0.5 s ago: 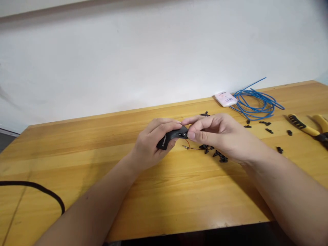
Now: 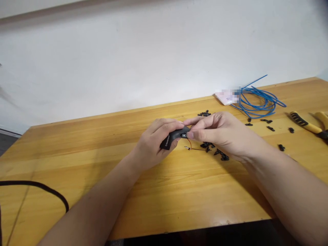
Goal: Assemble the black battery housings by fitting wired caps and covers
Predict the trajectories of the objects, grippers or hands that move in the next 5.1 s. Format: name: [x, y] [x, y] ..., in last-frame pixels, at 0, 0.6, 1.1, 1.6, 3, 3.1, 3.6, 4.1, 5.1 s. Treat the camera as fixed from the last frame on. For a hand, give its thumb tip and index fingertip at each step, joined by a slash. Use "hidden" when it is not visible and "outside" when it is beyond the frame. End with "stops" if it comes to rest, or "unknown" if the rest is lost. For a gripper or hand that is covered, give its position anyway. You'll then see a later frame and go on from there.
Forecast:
black plastic housing shell with wires: [178, 133] [182, 132] [192, 163] [183, 186] [184, 143] [184, 141] [179, 139] [181, 133] [184, 128]
small black plastic cap: [184, 135] [189, 124] [189, 131] [200, 139] [194, 124] [195, 122] [183, 135] [184, 139] hidden
left hand: [176, 139]/[185, 129] [177, 136]/[181, 126] [186, 142]/[186, 130] [200, 164]/[198, 151] [188, 152]/[193, 140] [188, 151]/[192, 138] [185, 146]/[189, 140] [184, 143]/[185, 140] [182, 144]/[185, 143]
right hand: [188, 136]/[195, 142] [191, 124]/[193, 126] [189, 132]/[190, 138] [197, 145]/[201, 147] [195, 125]/[197, 128] [196, 125]/[198, 127] [186, 137]/[189, 138] [190, 144]/[189, 144] [190, 146]/[193, 127]

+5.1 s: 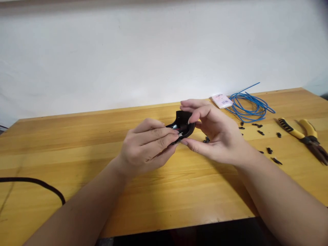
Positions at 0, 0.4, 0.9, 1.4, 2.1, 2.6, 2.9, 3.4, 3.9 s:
black plastic housing shell with wires: [180, 128] [185, 131] [183, 133] [184, 133] [184, 132] [182, 130] [186, 131] [189, 134] [182, 142]
left hand: [178, 143]/[181, 142] [182, 150]/[185, 147] [175, 152]/[183, 128] [175, 151]/[184, 134] [178, 149]/[180, 134] [179, 149]/[178, 139] [175, 151]/[181, 132] [171, 153]/[180, 122] [184, 155]/[174, 136]
right hand: [185, 145]/[189, 127] [187, 152]/[193, 135] [183, 155]/[197, 141] [182, 153]/[196, 139] [179, 151]/[195, 114] [176, 148]/[192, 121] [175, 158]/[199, 109] [172, 167]/[206, 103] [171, 176]/[181, 119]

